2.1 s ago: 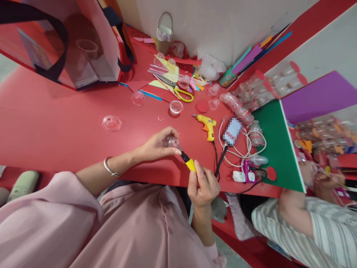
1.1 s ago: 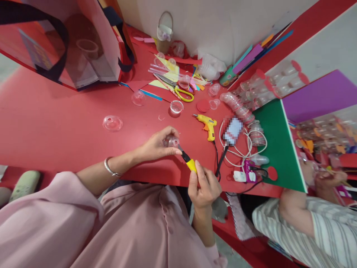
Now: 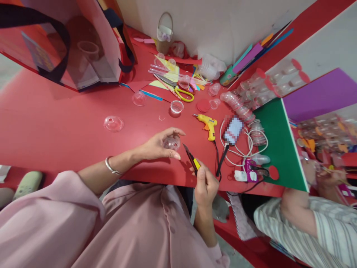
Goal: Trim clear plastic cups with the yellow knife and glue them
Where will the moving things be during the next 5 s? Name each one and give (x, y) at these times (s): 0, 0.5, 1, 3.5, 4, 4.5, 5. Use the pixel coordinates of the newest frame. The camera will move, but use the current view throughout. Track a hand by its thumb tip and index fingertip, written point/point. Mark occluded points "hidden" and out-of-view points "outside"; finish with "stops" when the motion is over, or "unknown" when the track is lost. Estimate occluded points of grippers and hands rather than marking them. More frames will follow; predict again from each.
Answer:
yellow utility knife: (196, 163) (196, 162) (195, 160) (207, 145) (210, 147) (229, 160) (215, 163)
small clear plastic cup: (172, 142) (167, 140) (171, 139) (151, 110) stops
left hand: (182, 158)/(183, 137) (178, 147)/(173, 145) (174, 148)/(178, 137) (156, 113)/(149, 98) (178, 141)/(169, 117) (219, 229)/(222, 201) (202, 159)/(196, 134)
right hand: (200, 170)/(195, 159) (200, 169)/(195, 159) (199, 167)/(194, 159) (207, 147)/(214, 139) (213, 152)/(219, 145) (231, 164)/(241, 155) (223, 172)/(229, 160)

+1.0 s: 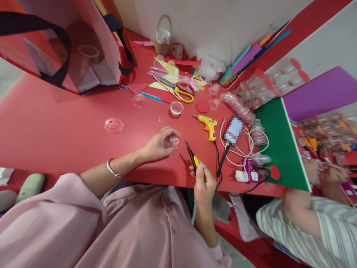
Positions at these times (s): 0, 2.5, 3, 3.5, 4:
yellow utility knife: (196, 161) (207, 146) (211, 148) (230, 160) (216, 163)
small clear plastic cup: (172, 141) (151, 112) stops
left hand: (175, 149)/(178, 138) (156, 115)/(149, 100) (179, 142)/(169, 119) (220, 231)/(223, 202) (202, 159)/(197, 135)
right hand: (199, 168)/(194, 159) (208, 148)/(214, 140) (213, 152)/(220, 145) (232, 164)/(242, 156) (224, 172)/(230, 161)

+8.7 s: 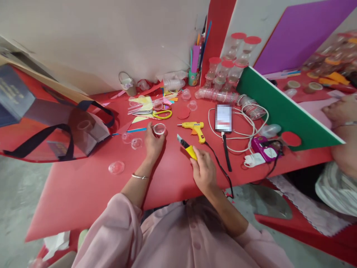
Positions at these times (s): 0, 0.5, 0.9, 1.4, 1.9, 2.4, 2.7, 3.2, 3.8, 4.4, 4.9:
yellow utility knife: (190, 151) (177, 136) (181, 136) (188, 153) (190, 154) (188, 155) stops
clear plastic cup with white and red rim: (159, 130) (161, 131) (164, 129) (170, 128) (174, 128) (173, 129) (173, 130) (172, 129) (171, 132) (171, 134) (171, 135)
left hand: (165, 133)/(152, 121) (169, 134)/(163, 127) (169, 135)/(165, 128) (168, 131)/(172, 131) (168, 132)/(170, 126) (176, 139)/(166, 130) (176, 141)/(167, 130) (178, 142)/(166, 130) (176, 141)/(164, 132) (179, 145)/(167, 133) (179, 147)/(169, 134)
right hand: (193, 160)/(192, 146) (176, 138)/(177, 125) (180, 137)/(180, 124) (188, 155)/(189, 141) (192, 155)/(192, 140) (191, 156)/(190, 140) (190, 156)/(189, 142) (189, 157)/(188, 142) (189, 157)/(187, 143) (190, 156)/(188, 145) (189, 157)/(188, 146)

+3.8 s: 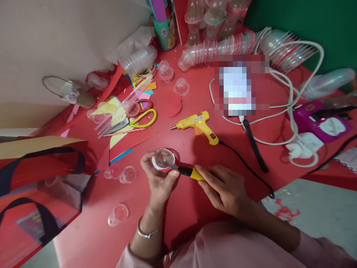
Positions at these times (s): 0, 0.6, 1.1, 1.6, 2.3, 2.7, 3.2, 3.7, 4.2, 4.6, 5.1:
left hand: (177, 170)/(154, 156) (183, 172)/(160, 155) (185, 175)/(162, 156) (184, 179)/(164, 154) (184, 177)/(165, 155) (182, 172)/(162, 147) (185, 173)/(167, 151) (184, 171)/(166, 152) (185, 172)/(167, 153) (187, 173)/(170, 154) (187, 171)/(174, 154)

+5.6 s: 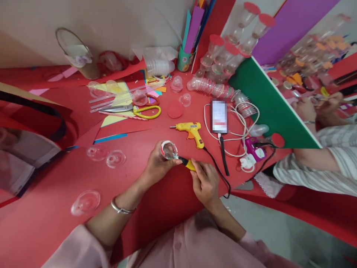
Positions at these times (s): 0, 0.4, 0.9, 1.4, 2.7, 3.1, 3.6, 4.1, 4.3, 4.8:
left hand: (184, 160)/(172, 148) (185, 161)/(172, 147) (187, 164)/(171, 149) (186, 163)/(172, 151) (186, 166)/(173, 153) (186, 165)/(171, 149) (184, 169)/(167, 148) (187, 167)/(174, 153) (187, 170)/(174, 154) (189, 171)/(176, 158)

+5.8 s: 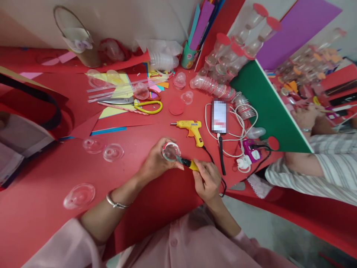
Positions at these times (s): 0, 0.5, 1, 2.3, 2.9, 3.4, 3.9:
left hand: (187, 168)/(175, 146) (187, 163)/(174, 149) (188, 165)/(175, 151) (188, 165)/(174, 148) (187, 160)/(172, 150) stops

